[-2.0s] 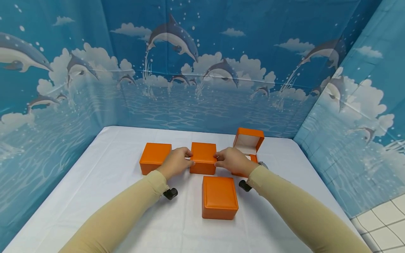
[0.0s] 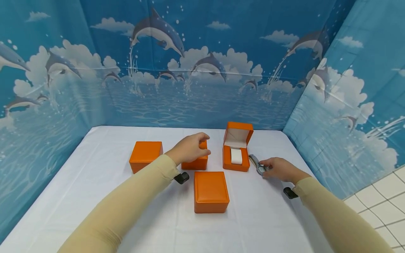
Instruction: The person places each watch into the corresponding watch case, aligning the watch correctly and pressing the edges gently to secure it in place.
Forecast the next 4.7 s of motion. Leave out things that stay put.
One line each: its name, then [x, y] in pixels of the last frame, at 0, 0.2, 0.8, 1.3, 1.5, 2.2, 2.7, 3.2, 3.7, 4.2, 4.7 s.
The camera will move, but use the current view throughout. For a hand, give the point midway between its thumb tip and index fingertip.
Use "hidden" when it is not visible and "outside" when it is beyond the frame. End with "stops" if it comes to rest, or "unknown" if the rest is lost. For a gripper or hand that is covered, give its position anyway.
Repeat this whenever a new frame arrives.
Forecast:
left hand: [217, 145] [221, 143] [241, 141] [242, 150] [241, 154] [239, 158] [239, 158] stops

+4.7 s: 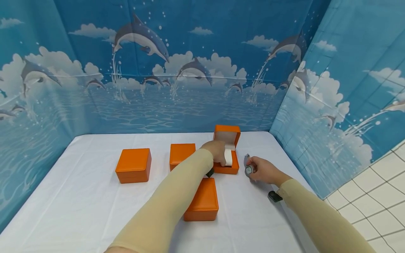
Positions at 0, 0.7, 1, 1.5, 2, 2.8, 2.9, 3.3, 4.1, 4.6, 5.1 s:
gray wristwatch: [249, 170] [249, 163] [247, 162] [246, 161] [241, 156] [222, 150] [220, 150] [215, 149] [213, 148] stops
white watch cushion: [228, 157] [228, 155] [228, 155] [227, 154] [218, 150] [206, 151] [205, 152] [204, 153] [204, 153] stops
left hand: [230, 159] [231, 155] [230, 154] [230, 152] [224, 149] [210, 151] [210, 151] [209, 153] [209, 153] [209, 151] [208, 149]
right hand: [254, 172] [254, 164] [253, 163] [252, 161] [247, 157] [229, 151] [227, 151] [223, 149] [220, 148] stops

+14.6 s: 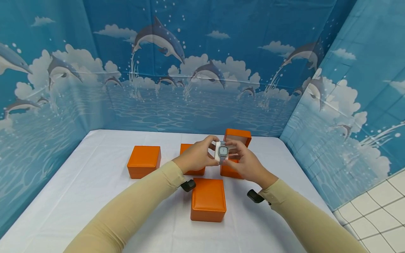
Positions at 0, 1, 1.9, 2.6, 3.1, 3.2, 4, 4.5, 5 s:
gray wristwatch: [223, 151] [230, 149] [238, 150] [237, 154] [236, 156] stops
white watch cushion: [221, 153] [228, 152] [236, 154] [236, 159] [235, 161] stops
left hand: [226, 153] [232, 150] [240, 153] [240, 160] [237, 163] stops
right hand: [231, 152] [238, 151] [246, 153] [245, 158] [243, 160] stops

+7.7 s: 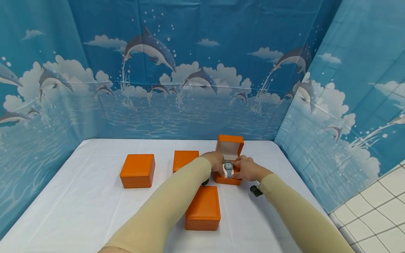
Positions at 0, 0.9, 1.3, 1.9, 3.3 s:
left hand: [230, 171] [229, 171] [230, 164] [226, 137] [227, 141]
right hand: [237, 171] [237, 170] [239, 165] [246, 135] [246, 140]

